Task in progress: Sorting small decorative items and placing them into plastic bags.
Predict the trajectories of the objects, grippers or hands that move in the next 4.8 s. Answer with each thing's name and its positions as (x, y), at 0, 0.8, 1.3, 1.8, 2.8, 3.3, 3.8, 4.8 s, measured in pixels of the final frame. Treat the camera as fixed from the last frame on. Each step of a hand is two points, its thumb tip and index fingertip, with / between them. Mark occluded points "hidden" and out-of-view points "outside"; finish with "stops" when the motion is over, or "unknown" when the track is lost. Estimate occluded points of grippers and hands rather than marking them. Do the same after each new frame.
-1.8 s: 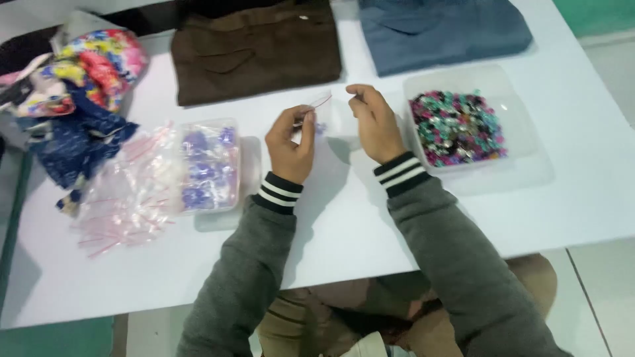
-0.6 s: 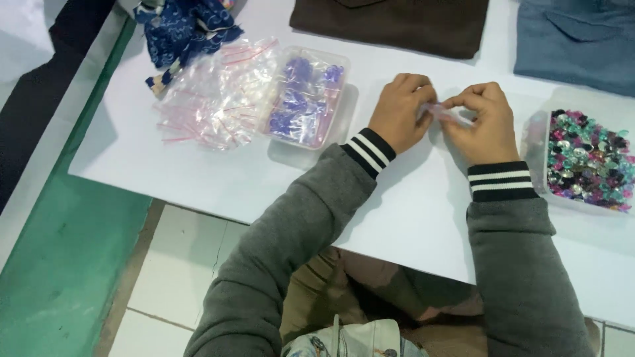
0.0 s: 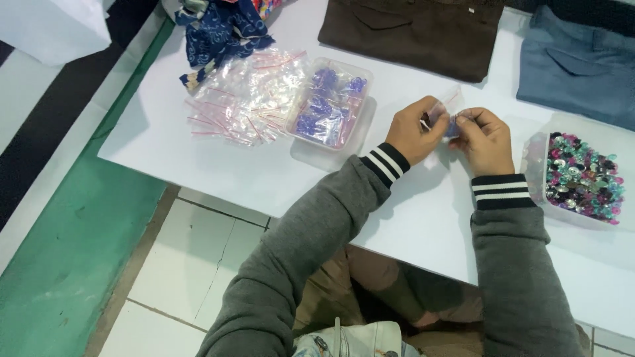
small zip bag of purple buttons: (447, 114) (336, 106) hidden hidden hidden hidden hidden hidden
left hand: (443, 115)/(440, 117) (323, 108)/(316, 82) (335, 110)/(330, 90) (413, 180)/(414, 150) (555, 170)/(573, 152) (556, 179)/(576, 174) (547, 182)/(572, 176) (553, 182)/(578, 172)
right hand: (461, 119)/(460, 117) (350, 106)/(360, 79) (343, 122)/(348, 99) (422, 161)/(440, 135) (456, 257)/(466, 233) (607, 242)/(603, 223) (614, 178)/(601, 167) (606, 197)/(608, 179)

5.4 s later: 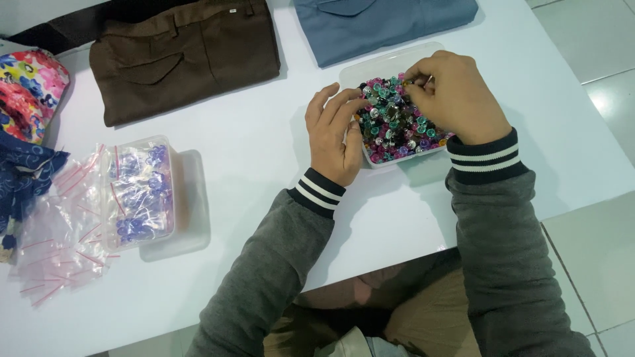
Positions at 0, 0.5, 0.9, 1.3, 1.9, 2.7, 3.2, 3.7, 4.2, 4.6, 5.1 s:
left hand: (355, 129)/(369, 105) (355, 127)/(369, 108) (352, 122)/(370, 106) (356, 114)/(363, 99) (354, 112)/(361, 97) (364, 117)/(364, 95) stops
right hand: (412, 89)/(409, 78) (407, 106)/(404, 96) (407, 99)/(405, 92) (399, 89)/(396, 75) (403, 97)/(400, 92) (410, 86)/(410, 71) (410, 78)/(412, 70) (421, 77)/(419, 67) (401, 109)/(402, 90) (421, 85)/(407, 75) (399, 108)/(397, 93)

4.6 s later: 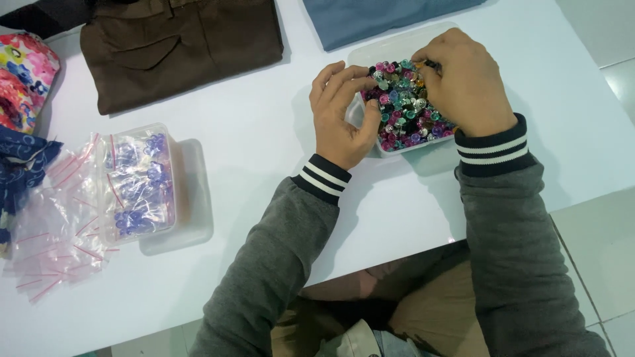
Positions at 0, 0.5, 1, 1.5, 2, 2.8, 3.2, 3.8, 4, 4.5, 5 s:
translucent purple button: hidden hidden hidden hidden hidden (413, 57) (410, 44) (386, 69) (386, 71) (385, 77) (385, 83)
left hand: (373, 105)/(376, 86) (374, 107)/(377, 88) (374, 106)/(376, 89) (371, 105)/(374, 87) (370, 109)/(373, 91) (371, 90)/(373, 70) (411, 53)/(409, 47) (385, 73)/(384, 69) (379, 91)/(380, 83) (380, 90)/(385, 81) (381, 92)/(388, 82)
right hand: (434, 71)/(419, 61) (410, 96)/(408, 80) (406, 88)/(403, 73) (423, 73)/(420, 62) (421, 71)/(417, 62) (415, 66)/(414, 54) (415, 54)/(411, 39) (456, 96)/(453, 92) (431, 82)/(426, 77) (423, 77)/(416, 65) (411, 82)/(406, 74)

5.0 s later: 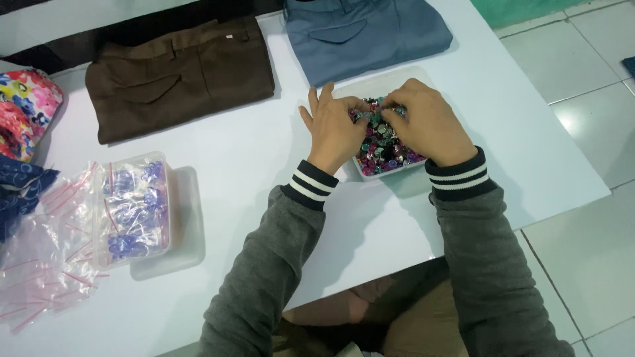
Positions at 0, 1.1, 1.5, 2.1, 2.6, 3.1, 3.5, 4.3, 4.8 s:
translucent purple button: (366, 115) (293, 150) (260, 162) (253, 162) stops
translucent purple button: hidden (308, 143) (265, 169) (256, 164) stops
left hand: (363, 123)/(369, 115) (297, 148)/(290, 147) (263, 167)/(257, 161) (255, 171)/(252, 159) (252, 171)/(250, 160) (234, 179)/(240, 162) (226, 177)/(241, 188) (362, 164)/(369, 146) (350, 162)/(359, 151)
right hand: (389, 115)/(384, 108) (308, 144)/(308, 137) (266, 169)/(264, 166) (260, 170)/(258, 161) (265, 167)/(261, 165) (272, 169)/(265, 165) (272, 186)/(288, 197) (410, 91)/(422, 112) (396, 138)/(395, 124)

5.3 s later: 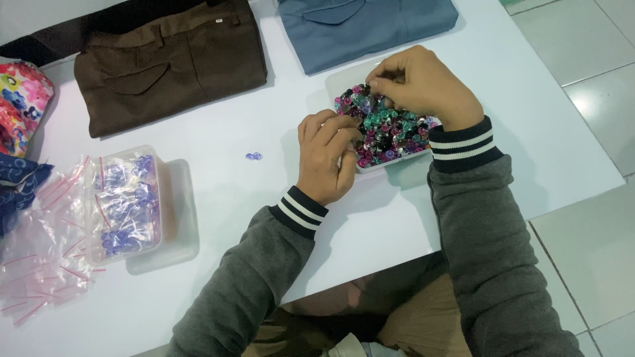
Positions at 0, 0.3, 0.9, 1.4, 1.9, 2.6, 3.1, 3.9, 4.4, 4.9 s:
translucent purple button: hidden hidden hidden (362, 84) (360, 84) (345, 89) (266, 148) (246, 171) (249, 172) (251, 170)
translucent purple button: hidden hidden hidden hidden hidden (363, 70) (281, 140) (260, 165) stops
left hand: (350, 151)/(359, 141) (350, 153)/(359, 140) (352, 149)/(359, 138) (365, 97)/(365, 82) (361, 91)/(362, 81) (347, 94)/(346, 84) (269, 152)/(265, 145) (245, 177)/(244, 169) (235, 174)/(236, 158) (230, 172)/(236, 164)
right hand: (376, 89)/(371, 87) (380, 112)/(365, 95) (383, 92)/(378, 85) (362, 83)/(360, 57) (394, 106)/(389, 95) (363, 71)/(365, 68) (278, 142)/(269, 136) (257, 170)/(252, 164) (262, 169)/(256, 155) (258, 172)/(258, 158)

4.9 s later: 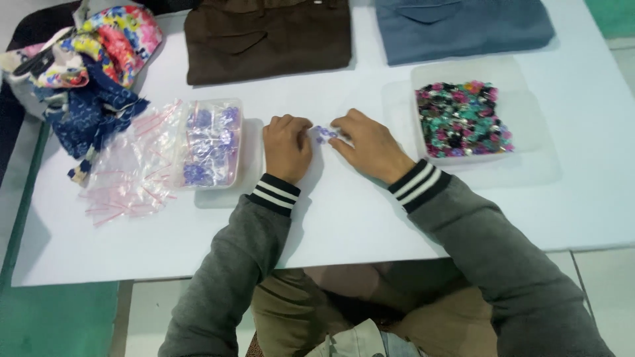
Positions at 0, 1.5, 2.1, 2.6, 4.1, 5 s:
left hand: (301, 136)/(309, 130) (433, 123)/(440, 125) (425, 129)/(436, 121) (426, 127)/(436, 121) (432, 125)/(439, 121) (438, 116)/(446, 107)
right hand: (333, 139)/(334, 127) (455, 97)/(448, 129) (482, 94)/(466, 109) (505, 68)/(486, 77) (477, 84)/(479, 112) (461, 100)/(458, 93)

